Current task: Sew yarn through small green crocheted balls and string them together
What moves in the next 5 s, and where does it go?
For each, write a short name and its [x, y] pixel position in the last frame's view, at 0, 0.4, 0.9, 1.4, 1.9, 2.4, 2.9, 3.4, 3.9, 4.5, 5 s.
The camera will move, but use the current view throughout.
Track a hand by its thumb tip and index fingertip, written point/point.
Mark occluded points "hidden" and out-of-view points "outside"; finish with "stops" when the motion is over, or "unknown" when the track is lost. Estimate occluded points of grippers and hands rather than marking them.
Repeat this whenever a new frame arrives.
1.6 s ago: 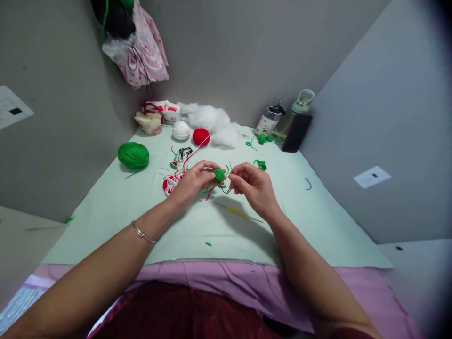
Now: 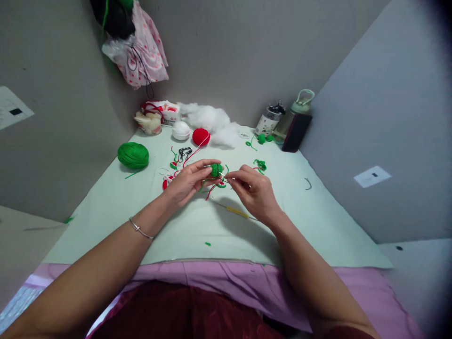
small green crocheted ball: [216, 170] [217, 171] [217, 170] [217, 170] [218, 170] [218, 171] [218, 171] [219, 171] [217, 172] [222, 182] [224, 184]
left hand: [214, 168]/[220, 162] [215, 169]/[220, 163] [214, 168]/[220, 163] [215, 169]/[219, 163] [217, 168]/[219, 163] [217, 170]/[218, 163] [218, 171]/[217, 165] [219, 171]/[217, 166] [221, 171]/[218, 166] [227, 181]/[224, 178] [229, 182]/[226, 182]
right hand: [230, 180]/[224, 181] [231, 180]/[224, 182] [231, 180]/[225, 181] [230, 180]/[225, 182] [229, 179]/[223, 179] [230, 180]/[223, 180] [227, 180]/[223, 181] [224, 177]/[226, 181] [220, 180]/[224, 186] [225, 179]/[226, 182] [226, 175]/[228, 180]

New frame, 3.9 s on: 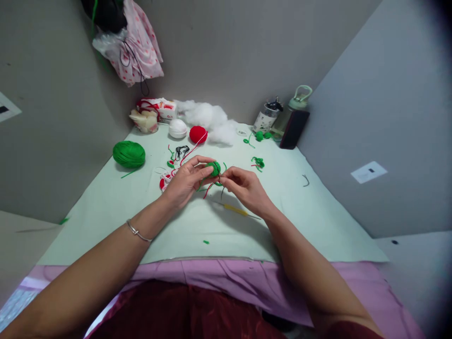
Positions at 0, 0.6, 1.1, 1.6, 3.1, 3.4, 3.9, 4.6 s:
small green crocheted ball: [214, 169] [219, 180] [221, 182] [224, 187] [217, 173] [218, 176] [219, 175] [216, 173]
sewing needle threaded with black yarn: [219, 177] [224, 176] [224, 176] [239, 161] [225, 172] stops
left hand: [218, 168]/[215, 164] [225, 178]/[222, 176] [227, 180]/[224, 180] [229, 186]/[226, 184] [218, 176]/[223, 167] [220, 179]/[224, 171] [220, 180]/[223, 170] [218, 179]/[214, 169]
right hand: [218, 178]/[222, 184] [222, 177]/[224, 180] [224, 173]/[226, 178] [242, 158]/[243, 167] [231, 174]/[226, 178] [231, 177]/[225, 179] [231, 176]/[225, 177] [226, 176]/[224, 176]

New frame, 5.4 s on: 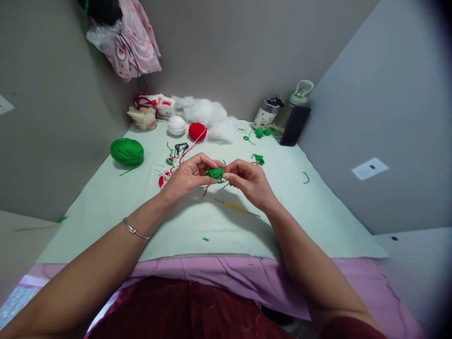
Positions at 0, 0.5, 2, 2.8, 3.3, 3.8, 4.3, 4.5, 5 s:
small green crocheted ball: [216, 173] [217, 172] [227, 192] [227, 188] [226, 195] [224, 180] [222, 191] [216, 188] [211, 192]
sewing needle threaded with black yarn: [223, 173] [225, 173] [235, 160] [229, 165] [226, 167] [228, 166] [226, 168] stops
left hand: [220, 181]/[214, 170] [220, 174]/[216, 164] [232, 196]/[228, 190] [228, 185]/[227, 183] [227, 184]/[222, 185] [223, 182]/[217, 182] [225, 176]/[222, 176] [225, 179]/[220, 180] [222, 179]/[217, 180]
right hand: [222, 174]/[227, 177] [225, 172]/[225, 174] [234, 160]/[237, 166] [228, 165]/[229, 170] [225, 164]/[228, 170] [226, 164]/[229, 169] [226, 165]/[227, 170] [223, 166]/[225, 171] [222, 167]/[225, 173]

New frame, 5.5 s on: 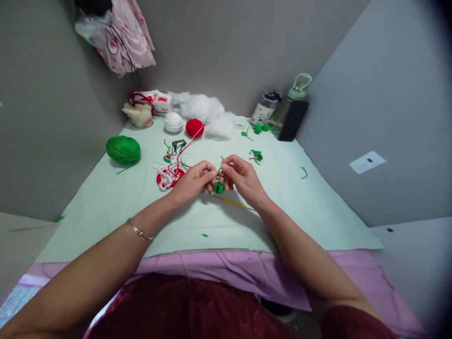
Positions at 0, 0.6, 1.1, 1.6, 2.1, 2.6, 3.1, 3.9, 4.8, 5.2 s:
small green crocheted ball: [218, 187] [214, 186] [225, 184] [225, 185] [214, 169] [213, 164] [210, 160] stops
sewing needle threaded with black yarn: [220, 169] [219, 168] [229, 156] [236, 152] [237, 152] [230, 155] [221, 162] [218, 167] [221, 166] [215, 170]
left hand: [221, 172]/[215, 177] [221, 177]/[216, 177] [218, 171]/[224, 171] [227, 186]/[229, 178] [219, 177]/[213, 165] [217, 171]/[216, 159] [212, 162]/[209, 157] [207, 157]/[209, 153] stops
right hand: [219, 163]/[222, 170] [219, 164]/[222, 171] [229, 157]/[232, 162] [236, 152]/[237, 158] [237, 152]/[238, 159] [232, 158]/[233, 164] [221, 167]/[221, 168] [216, 168]/[218, 172] [220, 166]/[223, 170] [216, 171]/[217, 175]

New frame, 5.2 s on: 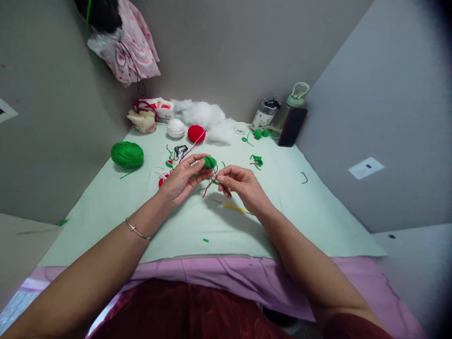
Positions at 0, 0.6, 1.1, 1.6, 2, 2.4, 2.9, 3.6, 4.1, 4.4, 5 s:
small green crocheted ball: [210, 163] [213, 165] [215, 168] [214, 167] [217, 175] [218, 176] stops
sewing needle threaded with black yarn: [217, 175] [216, 175] [217, 175] [218, 173] [223, 169] [224, 171] [224, 170] [235, 159] [232, 164] [228, 164] [233, 154]
left hand: [208, 160]/[209, 159] [209, 163]/[213, 159] [212, 165]/[216, 161] [214, 167]/[215, 161] [217, 169]/[220, 168] [220, 173]/[219, 172] [219, 169]/[221, 173] [222, 172]/[225, 174] [222, 172]/[223, 174] [224, 180]/[226, 173] [222, 175]/[224, 170]
right hand: [217, 176]/[219, 181] [217, 176]/[218, 179] [218, 175]/[217, 179] [217, 172]/[222, 178] [224, 168]/[224, 171] [225, 170]/[227, 172] [224, 167]/[224, 171] [233, 159]/[233, 166] [232, 159]/[231, 166] [229, 163]/[229, 172] [233, 161]/[233, 164]

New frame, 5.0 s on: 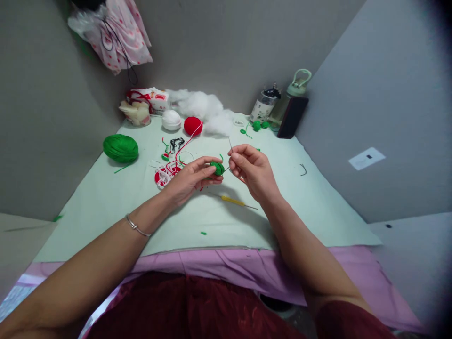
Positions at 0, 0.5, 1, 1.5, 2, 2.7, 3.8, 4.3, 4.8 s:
small green crocheted ball: [218, 169] [212, 162] [212, 165] [214, 168] [215, 165] [213, 170] [209, 162] stops
sewing needle threaded with black yarn: [230, 145] [224, 152] [219, 163] [221, 163] [222, 159] [228, 149] [216, 167] stops
left hand: [219, 167]/[222, 163] [210, 159]/[215, 156] [216, 163]/[212, 160] [219, 168]/[214, 163] [214, 163]/[217, 158] [215, 165]/[214, 165] [210, 159]/[211, 156] [211, 162]/[212, 155] [212, 162]/[211, 155]
right hand: [231, 153]/[231, 156] [228, 159]/[225, 161] [222, 166]/[219, 169] [223, 168]/[222, 169] [222, 163]/[223, 165] [229, 156]/[228, 157] [221, 172]/[218, 176] stops

